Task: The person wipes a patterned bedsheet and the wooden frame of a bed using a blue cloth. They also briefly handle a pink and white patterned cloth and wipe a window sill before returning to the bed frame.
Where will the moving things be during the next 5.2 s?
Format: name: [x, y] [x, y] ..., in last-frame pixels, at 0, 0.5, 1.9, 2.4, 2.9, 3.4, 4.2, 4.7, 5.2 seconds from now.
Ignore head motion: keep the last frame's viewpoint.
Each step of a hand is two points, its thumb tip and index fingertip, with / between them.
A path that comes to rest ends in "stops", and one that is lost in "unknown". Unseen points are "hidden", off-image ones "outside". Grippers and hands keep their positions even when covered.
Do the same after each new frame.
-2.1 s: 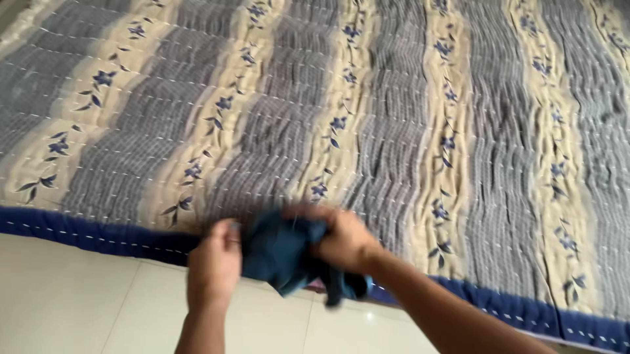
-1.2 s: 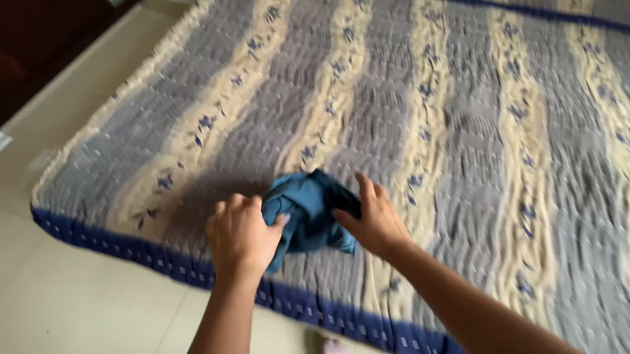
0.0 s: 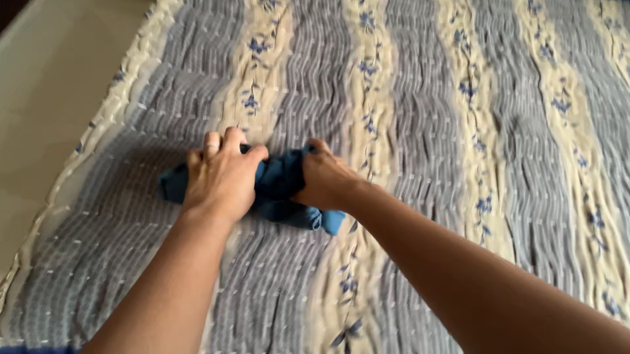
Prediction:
blue cloth: [276, 185] [190, 252] [308, 353] [221, 208] [234, 226] [225, 230] [221, 41] [195, 78] [182, 86]
left hand: [242, 176]/[261, 158] [140, 284]/[166, 249] [275, 326]/[292, 309] [153, 235]/[192, 214] [167, 234]/[204, 227] [168, 231]/[170, 241] outside/[218, 10] [159, 56]/[175, 72] [163, 76]/[167, 87]
right hand: [297, 199]/[312, 170] [176, 308]/[193, 262] outside/[355, 330] [188, 276]/[233, 234] [220, 290]/[247, 274] [243, 299]/[246, 292] [231, 77]/[278, 64] [183, 115]/[223, 104] [154, 105]/[162, 114]

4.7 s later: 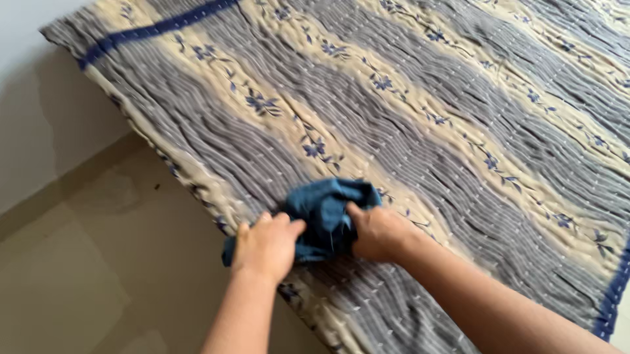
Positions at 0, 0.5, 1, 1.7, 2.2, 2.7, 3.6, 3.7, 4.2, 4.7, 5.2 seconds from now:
blue cloth: [323, 216] [312, 233] [337, 257] [266, 58] [198, 35] [182, 52] [227, 167] [238, 188] [363, 114] [494, 106] outside
left hand: [292, 233]/[301, 230] [291, 243]/[290, 247] [281, 250]/[289, 254] [234, 91]/[251, 88] outside [114, 45]/[142, 45] [190, 154]/[189, 159] [203, 167]/[202, 171] [309, 49]/[322, 64] [473, 56]/[501, 62] outside
right hand: [359, 243]/[351, 208] [332, 263]/[335, 262] [350, 274]/[348, 268] [284, 62]/[335, 35] [241, 42]/[252, 34] [209, 83]/[218, 75] [252, 195]/[255, 195] [262, 216]/[266, 220] [420, 169]/[430, 156] outside/[563, 144] outside

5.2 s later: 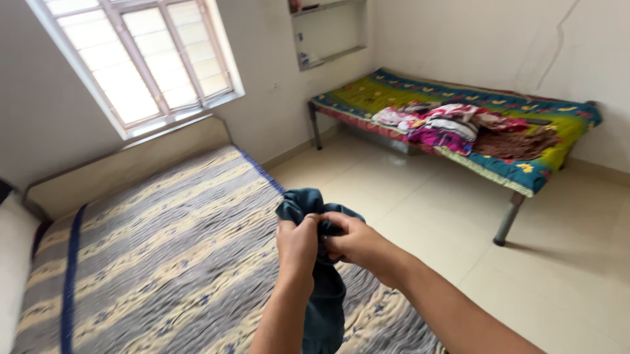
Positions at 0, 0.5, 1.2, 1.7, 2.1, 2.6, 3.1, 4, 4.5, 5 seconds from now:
blue cloth: [320, 251] [395, 189] [447, 114] [437, 92] [446, 89] [446, 115] [441, 131] [441, 131] [441, 131] hidden
pink and white patterned sheet: [433, 116] [433, 116] [433, 116] [433, 116] [433, 116] [433, 116] [446, 127] [451, 145] [437, 97] [391, 83]
left hand: [313, 216]/[306, 208] [371, 160]/[361, 159] [427, 83]/[425, 82] [454, 100]/[443, 92] [468, 96]/[461, 95] [437, 104]/[435, 104] [435, 108]/[434, 110] [428, 110]/[427, 113] [405, 86]/[405, 89] [394, 42]/[388, 41]
right hand: [320, 238]/[311, 227] [416, 187]/[423, 160] [483, 156]/[472, 158] [469, 63]/[459, 83] [455, 89]/[450, 91] [452, 116]/[455, 115] [460, 137]/[462, 141] [457, 149]/[461, 152] [408, 68]/[404, 72] [398, 95]/[397, 83]

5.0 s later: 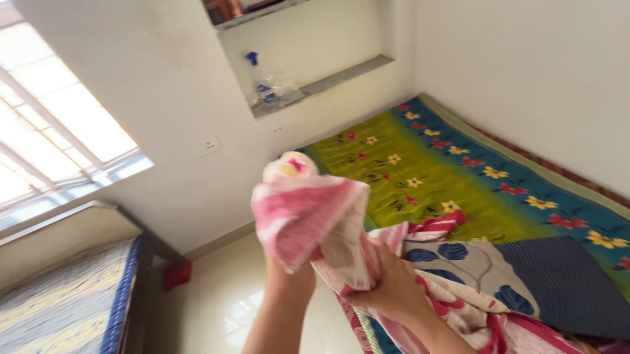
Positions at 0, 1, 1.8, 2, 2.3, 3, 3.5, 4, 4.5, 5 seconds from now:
pink and white patterned sheet: [345, 246] [243, 262] [88, 238] [74, 237] [13, 284] outside outside outside outside outside
left hand: [306, 205]/[297, 187] [167, 264]/[148, 228] outside outside outside unknown
right hand: [349, 301]/[367, 239] [34, 176]/[33, 175] outside outside/[118, 311] [110, 264]/[107, 264] outside outside outside outside [139, 255]/[151, 246]

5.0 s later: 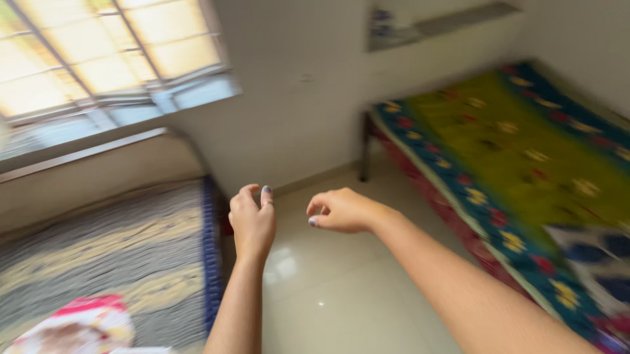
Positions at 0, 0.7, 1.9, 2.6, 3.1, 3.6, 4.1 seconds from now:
blue cloth: hidden outside outside [394, 241] [189, 199] [112, 121] [88, 98]
left hand: [266, 188]/[255, 186] [555, 233]/[538, 222] [623, 311]/[599, 256] [333, 253]/[315, 219] [181, 193]/[142, 177] [119, 144]/[77, 134] [117, 141]/[81, 115]
right hand: [312, 224]/[311, 213] [572, 290]/[571, 285] [583, 293]/[585, 283] [347, 209]/[339, 210] [219, 165]/[219, 173] [169, 113]/[172, 122] [170, 121]/[174, 128]

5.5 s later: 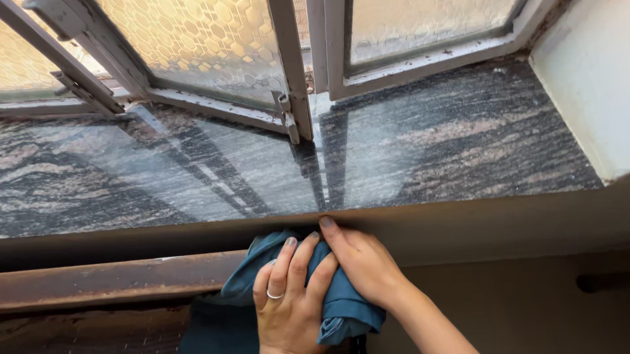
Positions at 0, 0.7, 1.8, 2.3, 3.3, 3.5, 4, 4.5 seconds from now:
blue cloth: [295, 290] [143, 340] outside outside outside outside outside outside
left hand: [341, 284]/[332, 245] [145, 316]/[130, 270] outside outside outside outside outside outside
right hand: [328, 223]/[325, 246] [140, 352]/[154, 287] outside outside outside outside outside outside

